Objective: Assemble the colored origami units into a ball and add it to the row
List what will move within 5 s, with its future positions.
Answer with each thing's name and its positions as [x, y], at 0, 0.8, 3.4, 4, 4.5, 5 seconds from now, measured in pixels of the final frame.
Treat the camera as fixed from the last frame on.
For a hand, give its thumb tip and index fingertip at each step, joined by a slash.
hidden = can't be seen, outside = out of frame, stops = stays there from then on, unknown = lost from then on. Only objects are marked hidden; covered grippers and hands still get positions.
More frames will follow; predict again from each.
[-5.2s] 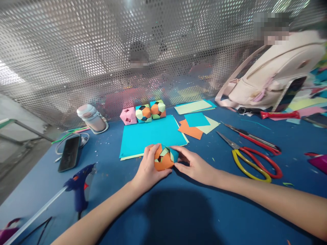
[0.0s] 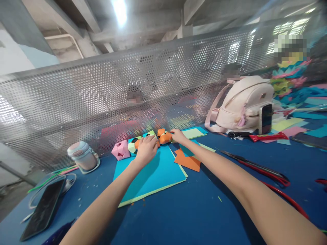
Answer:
orange paper square: [188, 162] [188, 162] [188, 162] [188, 162] [185, 157] [170, 214]
left hand: [156, 143]/[159, 142] [168, 144]/[167, 138] [157, 136]/[157, 132] [147, 180]/[148, 173] [141, 196]/[141, 198] [157, 227]/[164, 221]

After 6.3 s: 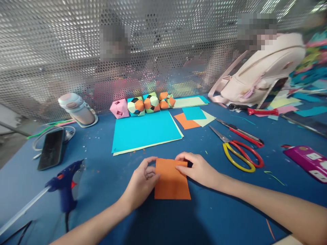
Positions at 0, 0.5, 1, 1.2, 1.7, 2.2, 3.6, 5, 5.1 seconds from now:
orange paper square: [172, 180] [173, 187] [171, 193] [171, 192] [168, 180] [167, 177] [172, 171] [171, 182] [171, 182]
left hand: [162, 173]/[157, 159] [163, 176]/[167, 172] [158, 173]/[161, 177] [158, 173]/[161, 176] [154, 173]/[161, 173] [152, 168]/[159, 166] [151, 166]/[155, 166] [151, 168]/[153, 170] [150, 169]/[153, 171]
right hand: [178, 166]/[175, 162] [171, 167]/[172, 168] [169, 171]/[170, 176] [169, 168]/[169, 173] [174, 167]/[171, 172] [175, 170]/[167, 171] [184, 165]/[170, 170] [178, 172]/[175, 177] [178, 175]/[174, 179]

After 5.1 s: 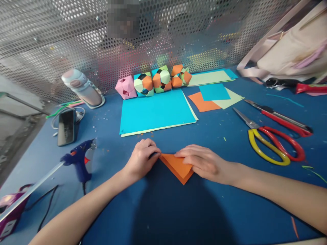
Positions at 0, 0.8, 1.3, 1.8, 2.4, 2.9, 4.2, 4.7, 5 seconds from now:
left hand: [158, 152]/[160, 154] [157, 153]/[161, 156] [156, 152]/[161, 157] [155, 152]/[161, 157] [164, 161]/[169, 165] [164, 161]/[168, 166] [170, 167]/[167, 164] [167, 165]/[167, 164] [164, 160]/[166, 164]
right hand: [188, 161]/[183, 165] [187, 171]/[183, 173] [187, 170]/[181, 173] [187, 170]/[179, 172] [185, 170]/[182, 172] [185, 170]/[183, 171] [190, 170]/[184, 168] stops

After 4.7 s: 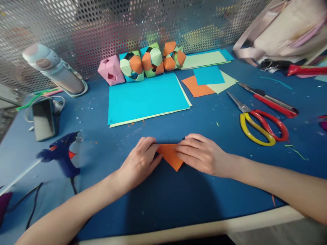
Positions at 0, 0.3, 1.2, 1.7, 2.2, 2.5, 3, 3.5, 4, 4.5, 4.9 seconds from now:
orange paper square: [173, 156] [173, 156] [172, 155] [172, 156] [178, 153] [174, 163] [175, 154] [170, 149] [162, 131] [162, 133] [165, 137]
left hand: [160, 154]/[160, 152] [157, 149]/[159, 153] [159, 153]/[163, 159] [176, 165]/[162, 156] [175, 166]/[166, 155] [177, 162]/[176, 152] [177, 167]/[157, 149] [157, 146]/[160, 135] [149, 133]/[132, 115] [153, 142]/[154, 124] [150, 139]/[155, 139]
right hand: [181, 156]/[176, 155] [182, 157]/[177, 156] [183, 159]/[177, 158] [184, 161]/[178, 159] [200, 151]/[195, 155] [179, 160]/[165, 145] [196, 164]/[194, 143] [185, 146]/[180, 146] [180, 132]/[178, 139] [167, 130]/[164, 125] [175, 132]/[174, 133]

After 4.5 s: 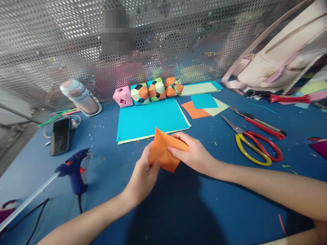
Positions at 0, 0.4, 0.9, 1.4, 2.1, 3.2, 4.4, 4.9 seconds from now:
orange paper square: [167, 150] [170, 155] [171, 157] [171, 163] [169, 165] stops
left hand: [159, 159]/[160, 143] [155, 156]/[160, 157] [154, 155]/[154, 159] [151, 154]/[153, 158] [147, 154]/[151, 158] [155, 157]/[158, 162] [166, 169]/[161, 163] [168, 172]/[162, 162]
right hand: [171, 148]/[169, 143] [178, 150]/[178, 151] [174, 151]/[180, 151] [179, 151]/[174, 157] [177, 163]/[169, 162] [175, 164]/[168, 164] [176, 167]/[173, 168] [176, 167]/[175, 170]

